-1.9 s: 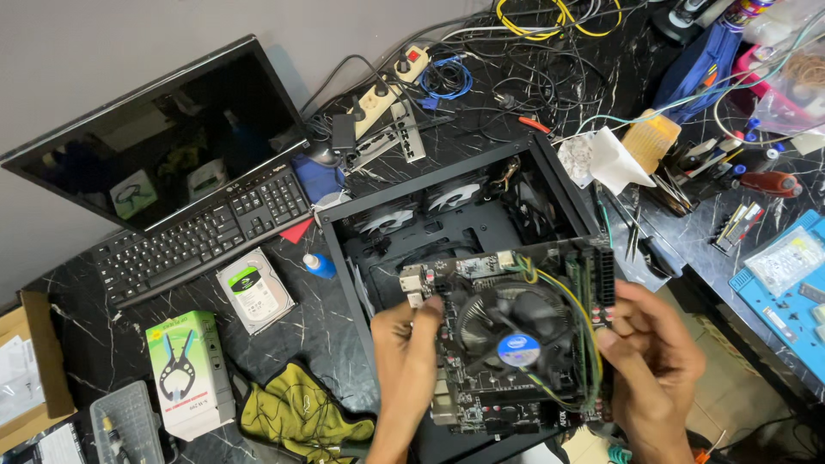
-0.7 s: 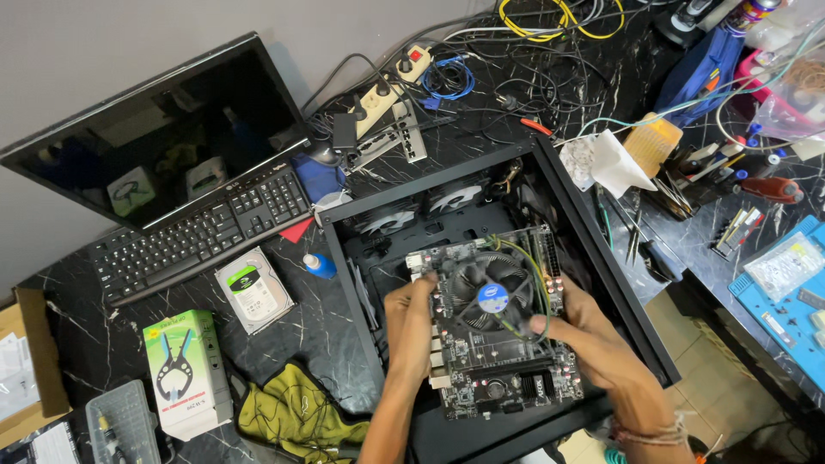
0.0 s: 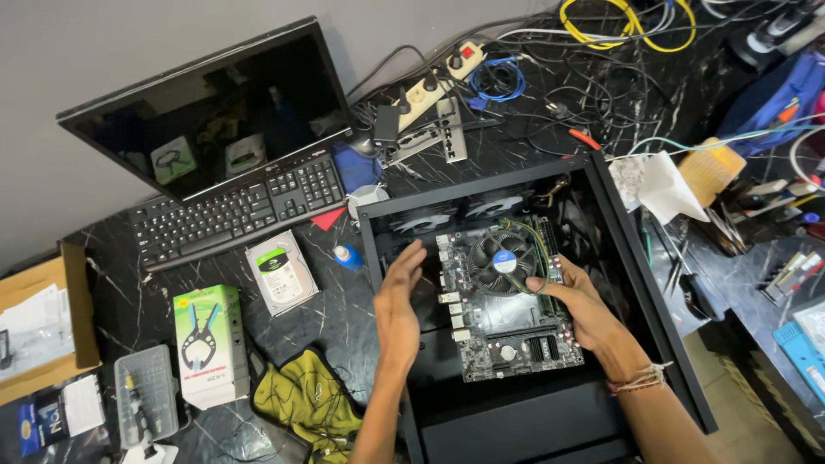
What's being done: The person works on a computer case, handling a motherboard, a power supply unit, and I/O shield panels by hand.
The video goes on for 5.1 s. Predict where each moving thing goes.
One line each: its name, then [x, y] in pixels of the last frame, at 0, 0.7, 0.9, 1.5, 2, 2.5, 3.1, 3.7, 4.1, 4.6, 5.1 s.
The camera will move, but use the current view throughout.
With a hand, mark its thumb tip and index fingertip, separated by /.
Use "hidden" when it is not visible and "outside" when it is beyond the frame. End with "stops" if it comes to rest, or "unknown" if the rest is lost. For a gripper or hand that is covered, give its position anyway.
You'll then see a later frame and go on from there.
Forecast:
motherboard with CPU fan: [508, 300] [478, 306] [469, 307] [503, 300] [537, 286] [518, 309] [462, 295] [442, 308] [440, 303] stops
left hand: [399, 276]/[426, 251] [495, 329]/[459, 274] [490, 319]/[445, 266] [469, 324]/[463, 288] [453, 314]/[444, 293] [469, 256]/[469, 242] [536, 284]/[543, 250] [483, 322]/[466, 272] [471, 318]/[454, 268] [470, 318]/[449, 267] [470, 318]/[448, 267]
right hand: [525, 284]/[527, 260] [487, 295]/[508, 269] [481, 298]/[479, 281] [520, 287]/[519, 275] [545, 275]/[546, 254] [521, 294]/[522, 297] [478, 286]/[474, 290] [475, 299]/[475, 289] [466, 301]/[462, 285] [462, 304]/[456, 291] [459, 303]/[454, 293]

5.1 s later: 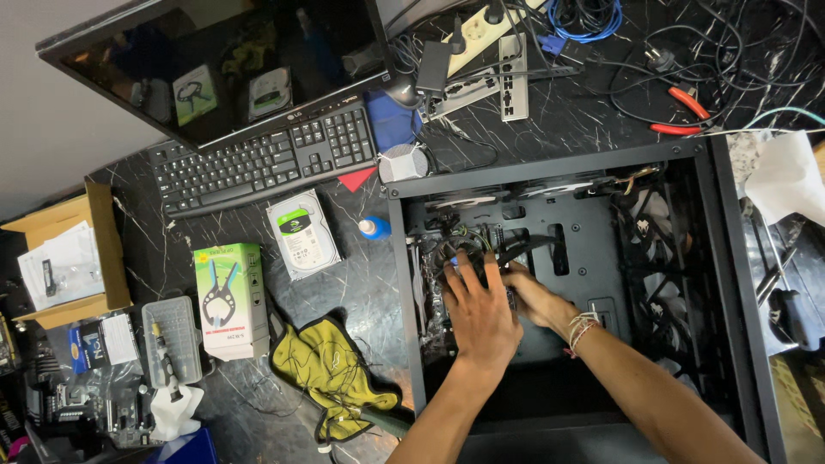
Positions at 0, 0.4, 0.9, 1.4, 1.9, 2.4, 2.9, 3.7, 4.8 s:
power supply unit with colored cables: hidden hidden hidden [527, 399] [527, 399] [527, 399] [527, 399] [519, 402] [518, 384]
left hand: [504, 313]/[486, 254] [500, 309]/[486, 255] [536, 310]/[526, 312] [627, 441]/[628, 434] outside outside/[598, 455] [521, 395]/[538, 385] [524, 402]/[545, 390] [533, 414]/[544, 389]
right hand: [493, 283]/[488, 270] [487, 284]/[496, 267] [545, 286]/[534, 292] [679, 419]/[677, 389] outside outside/[655, 454] [563, 387]/[556, 385] [549, 418]/[545, 401] [537, 399]/[546, 390]

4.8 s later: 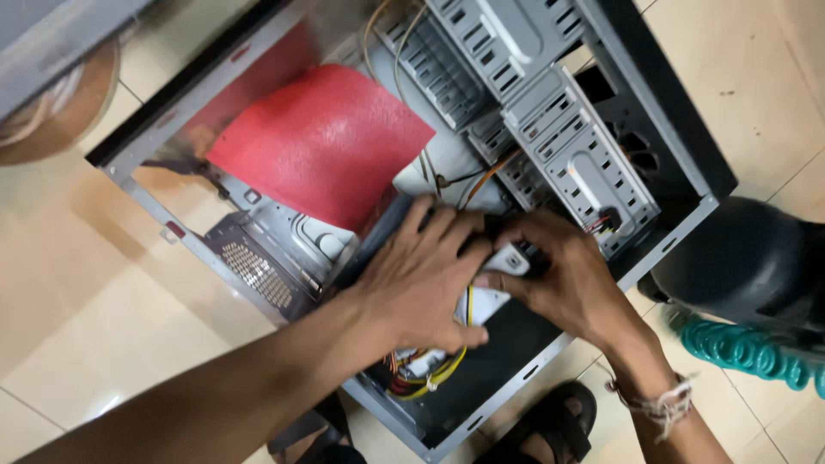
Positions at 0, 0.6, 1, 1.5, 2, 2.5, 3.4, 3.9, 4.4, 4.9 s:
power supply unit with colored cables: [406, 264] [427, 284] [443, 298] [435, 312] [435, 312] [435, 312] [435, 312] [435, 312] [435, 312] hidden
red foam sheet: [322, 144] [322, 144] [322, 144] [348, 164] [346, 170] [332, 163] [444, 270] [486, 251] hidden hidden
left hand: [478, 335]/[488, 246] [450, 293]/[446, 216] [459, 327]/[465, 252] [406, 236]/[417, 215] [398, 226]/[417, 196] [371, 220]/[403, 179] [515, 336]/[496, 274] [561, 260]/[537, 242] unknown
right hand: [476, 286]/[494, 247] [517, 324]/[534, 300] [535, 279]/[542, 270] [482, 240]/[466, 236] [498, 255]/[484, 251] [507, 254]/[492, 248] [611, 228]/[542, 235] [656, 223]/[662, 201] unknown

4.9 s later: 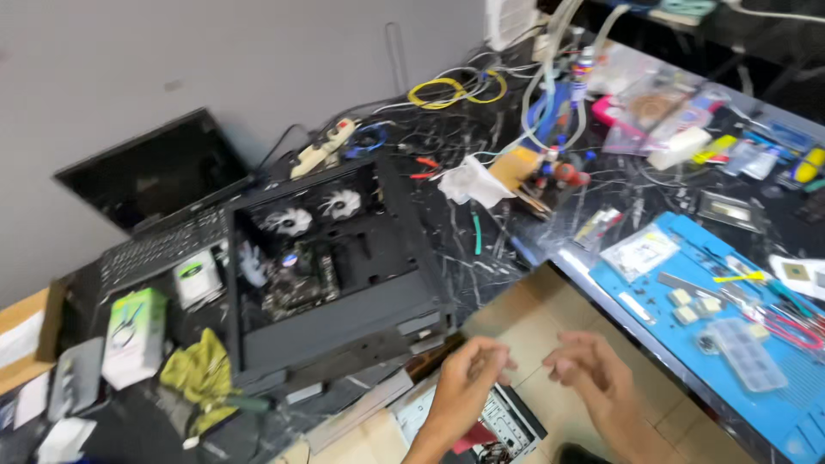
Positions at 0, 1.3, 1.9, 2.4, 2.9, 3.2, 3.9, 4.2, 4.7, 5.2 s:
silver I/O shield panel: [322, 168] [298, 185] [270, 140] [268, 168] [275, 226] [274, 230] [263, 242] [277, 254] [273, 263] [275, 273]
silver I/O shield panel: hidden [342, 181] [349, 168] [367, 186] [366, 234] [360, 237] [377, 265] [344, 280] [328, 286] [328, 293]
left hand: [503, 352]/[508, 357] [317, 200]/[317, 187] [290, 156]/[284, 157] [293, 196]/[300, 197] [301, 239]/[295, 240] [296, 236]/[296, 246] [289, 240]/[286, 257] [301, 251]/[306, 265] [304, 257]/[310, 270] [302, 265]/[307, 279]
right hand: [560, 364]/[556, 341] [337, 195]/[359, 197] [354, 152]/[356, 153] [388, 203]/[387, 193] [387, 254]/[384, 242] [378, 263]/[376, 243] [376, 237]/[379, 244] [345, 250]/[344, 245] [336, 251]/[334, 247] [334, 257]/[339, 248]

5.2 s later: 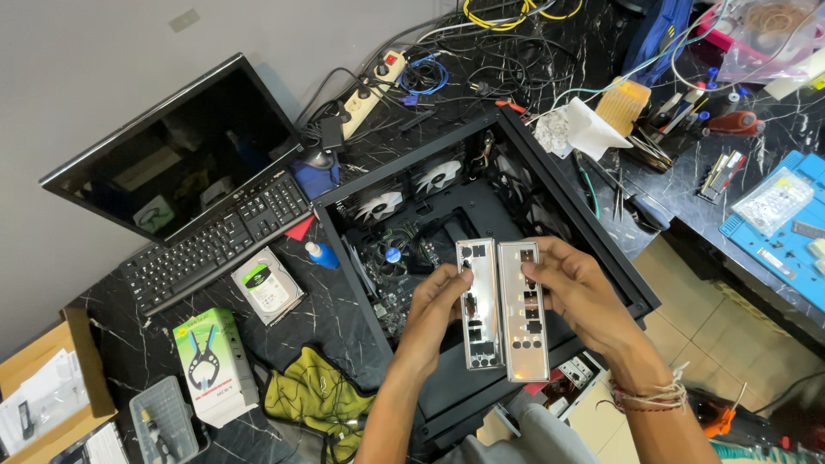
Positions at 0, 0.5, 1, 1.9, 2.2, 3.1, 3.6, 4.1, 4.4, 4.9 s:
silver I/O shield panel: [480, 304] [464, 314] [471, 317] [379, 327] [375, 330] [360, 323] [367, 306] [376, 299] [372, 301] [356, 307]
silver I/O shield panel: [523, 311] [549, 316] [541, 323] [474, 338] [470, 353] stops
left hand: [467, 274]/[472, 289] [459, 274]/[479, 276] [460, 279]/[469, 276] [374, 295]/[380, 281] [372, 301]/[369, 291] [353, 329]/[344, 302] [368, 311]/[357, 293] [375, 317]/[363, 292] [369, 318]/[356, 292] [371, 323]/[361, 300]
right hand: [522, 266]/[511, 249] [563, 235]/[515, 247] [549, 238]/[515, 254] [453, 280]/[450, 287] [444, 306]/[444, 302] [349, 297]/[357, 295] [363, 284]/[354, 283] [369, 282]/[373, 275] [372, 276]/[374, 272] [333, 290]/[343, 285]

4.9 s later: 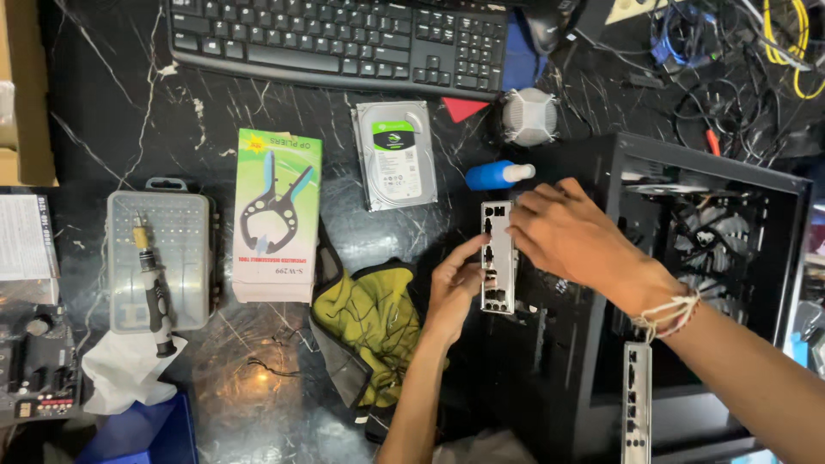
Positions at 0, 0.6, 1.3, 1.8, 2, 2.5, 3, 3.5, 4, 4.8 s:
silver I/O shield panel: [498, 256] [653, 337] [496, 294] [459, 269] [479, 264] [482, 263] [483, 263] [486, 261] [484, 272] [463, 254]
silver I/O shield panel: [635, 403] [635, 403] [623, 366] [509, 269] [505, 257] [510, 253] [512, 252] [513, 246] [510, 246] [457, 255]
left hand: [482, 274]/[484, 239] [636, 356]/[662, 319] [492, 320]/[508, 295] [505, 294]/[464, 264] [521, 295]/[477, 259] [514, 289]/[479, 254] [514, 287]/[480, 252] [518, 274]/[485, 246] [487, 277]/[482, 256] [447, 275]/[454, 245]
right hand: [512, 231]/[524, 232] [664, 357]/[666, 335] [653, 311]/[653, 296] [507, 230]/[502, 212] [503, 217]/[505, 196] [515, 214]/[518, 208] [521, 212]/[531, 203] [519, 202]/[530, 203] [519, 213]/[524, 201] [485, 214]/[479, 207]

